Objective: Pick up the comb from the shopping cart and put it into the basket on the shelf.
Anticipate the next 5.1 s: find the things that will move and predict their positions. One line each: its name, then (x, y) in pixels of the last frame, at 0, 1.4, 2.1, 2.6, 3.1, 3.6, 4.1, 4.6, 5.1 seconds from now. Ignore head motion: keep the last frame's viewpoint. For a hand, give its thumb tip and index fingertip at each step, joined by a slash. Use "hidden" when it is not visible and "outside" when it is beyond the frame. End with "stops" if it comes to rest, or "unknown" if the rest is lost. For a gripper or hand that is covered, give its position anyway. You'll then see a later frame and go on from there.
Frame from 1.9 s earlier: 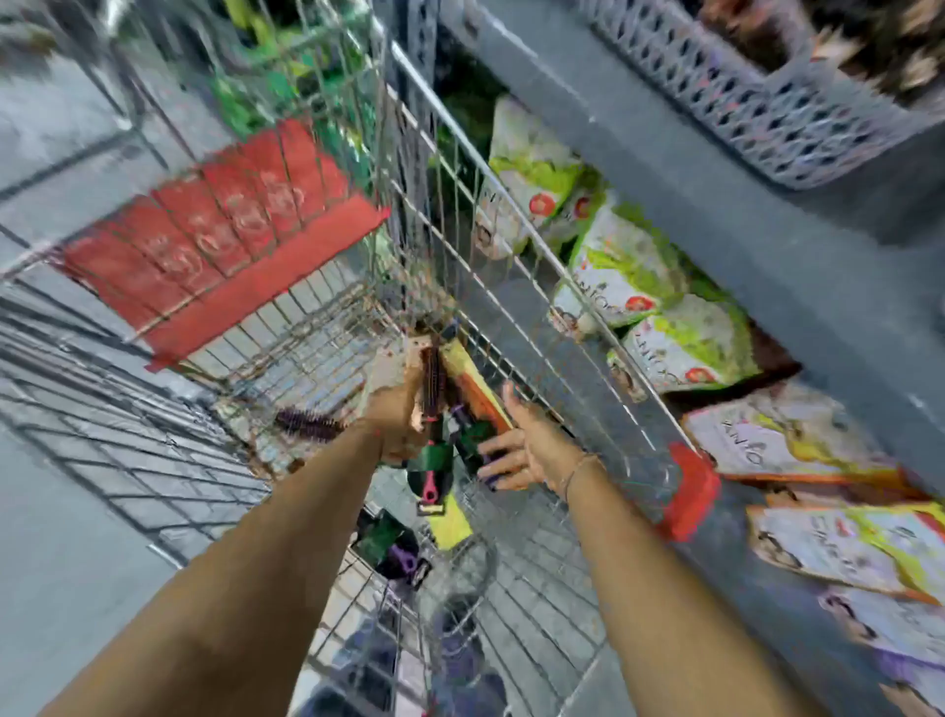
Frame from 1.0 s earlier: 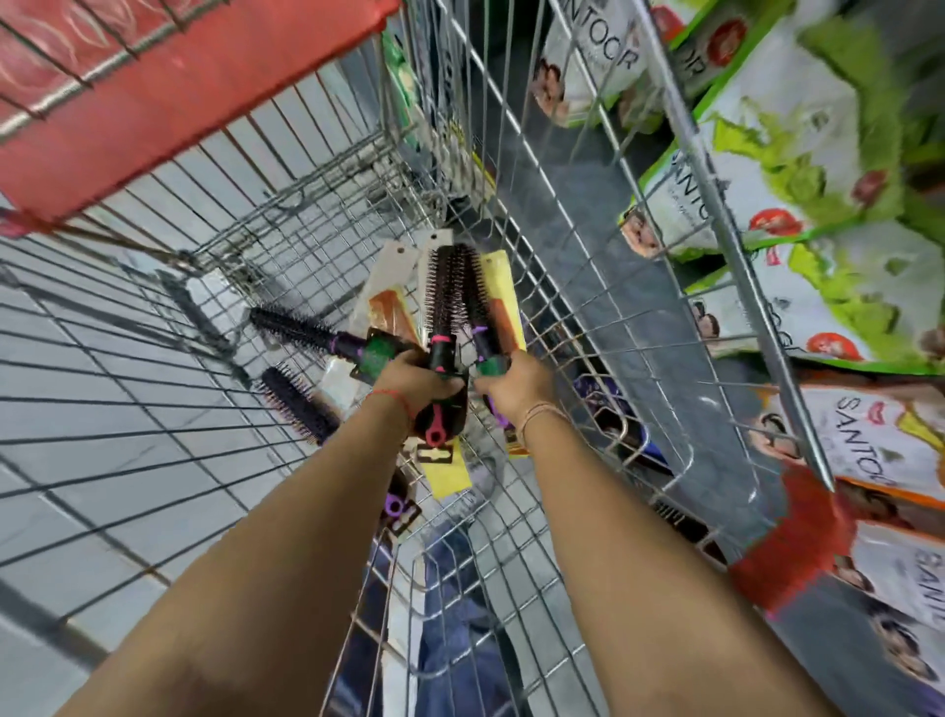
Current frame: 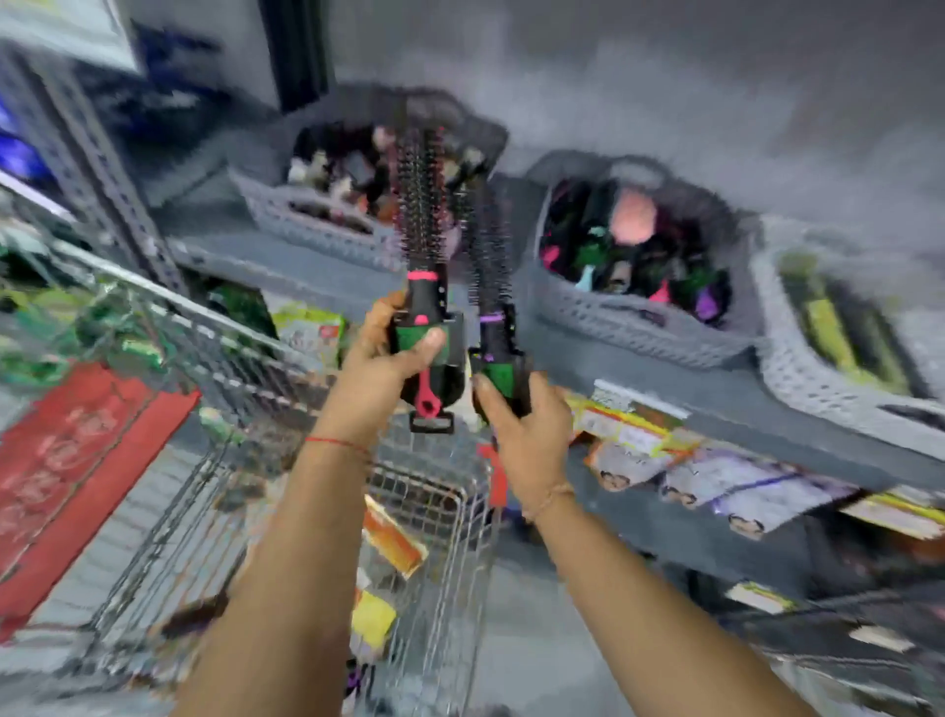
round hairbrush with pink handle: (424, 281) (622, 243) (611, 259) stops
round hairbrush with purple handle: (492, 308) (718, 265) (691, 269) (691, 269) (691, 269) (691, 269) (691, 269) (691, 269) hidden
round hairbrush with purple handle: (204, 609) (204, 609) (204, 609) (230, 614) (248, 618) (228, 546) (267, 469) (424, 156) (681, 173)
round hairbrush with purple handle: (354, 677) (354, 677) (354, 677) (354, 677) (354, 677) (251, 595) (289, 516) (499, 372) (821, 170)
left hand: (447, 335)/(431, 297) (586, 259)/(560, 252) (300, 311)/(346, 364) unknown
right hand: (480, 373)/(491, 391) (729, 298)/(727, 288) (375, 269)/(376, 296) (348, 526)/(365, 532) (305, 577)/(319, 573) (324, 670)/(308, 642) (353, 578)/(360, 553) (474, 420)/(494, 407) (815, 181)/(828, 196)

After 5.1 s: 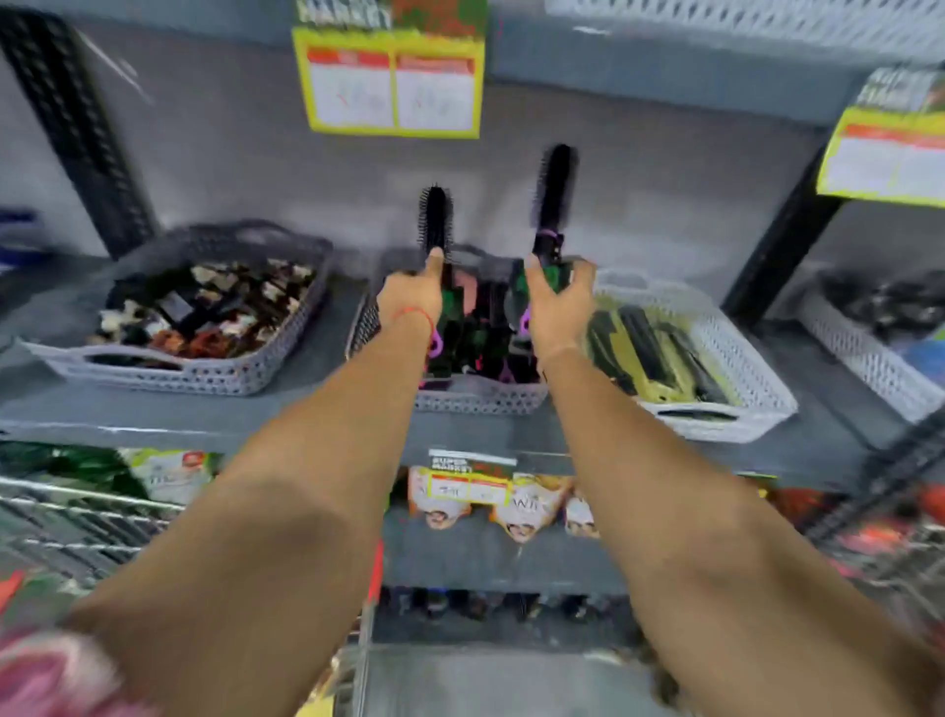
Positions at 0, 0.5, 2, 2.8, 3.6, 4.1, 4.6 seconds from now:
round hairbrush with purple handle: (436, 266) (445, 310) hidden hidden hidden (458, 324) (458, 324)
round hairbrush with purple handle: (546, 244) (498, 316) hidden hidden hidden (487, 332) (487, 332)
orange comb in yellow sleeve: outside outside outside outside (199, 350) (632, 310) (620, 349)
orange comb in yellow sleeve: (295, 656) (295, 656) (295, 656) (299, 658) (367, 316) (730, 297) (703, 361)
left hand: (434, 245)/(415, 285) (451, 311)/(417, 325) (136, 569)/(133, 583) outside (209, 380)/(236, 408) (634, 320)/(639, 312) (623, 359)/(604, 348)
right hand: (535, 256)/(553, 263) (500, 312)/(503, 331) (117, 554)/(123, 561) (285, 677)/(289, 666) (337, 383)/(366, 365) (738, 315)/(742, 306) (720, 364)/(715, 362)

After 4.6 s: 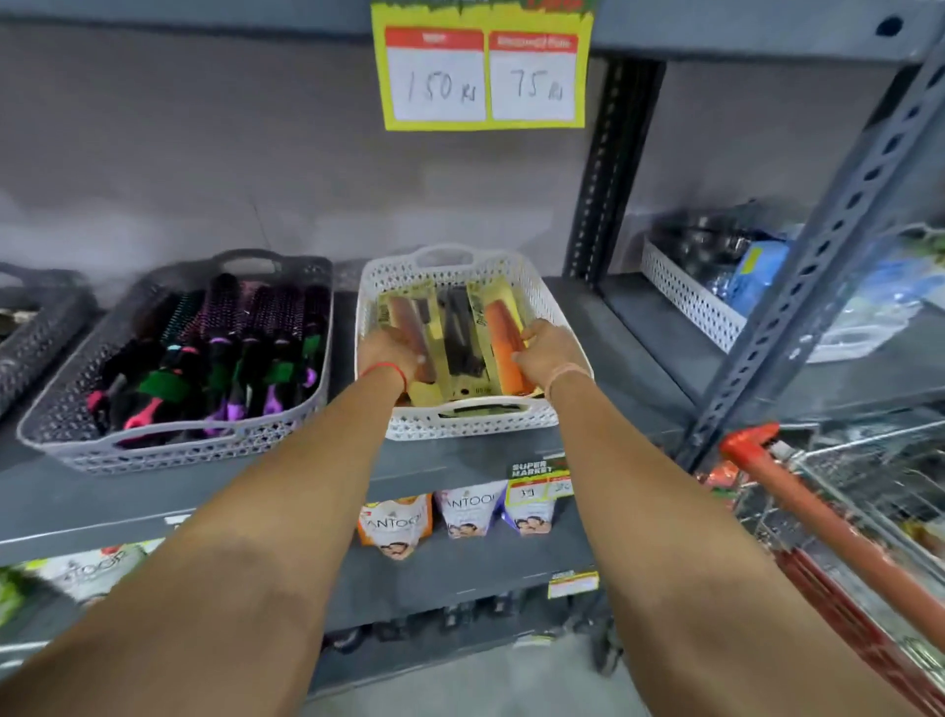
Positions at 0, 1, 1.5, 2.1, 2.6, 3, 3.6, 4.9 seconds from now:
orange comb in yellow sleeve: (413, 343) (301, 376) hidden hidden hidden hidden hidden hidden
orange comb in yellow sleeve: (505, 340) (374, 382) hidden hidden hidden hidden hidden hidden
orange comb in white-backed yellow sleeve: outside outside outside outside outside outside outside (437, 297)
orange comb in white-backed yellow sleeve: outside outside outside outside outside outside outside (512, 287)
left hand: (418, 354)/(404, 344) outside outside outside outside outside outside (443, 273)/(442, 278)
right hand: (516, 341)/(518, 338) outside outside outside outside outside outside (525, 298)/(530, 294)

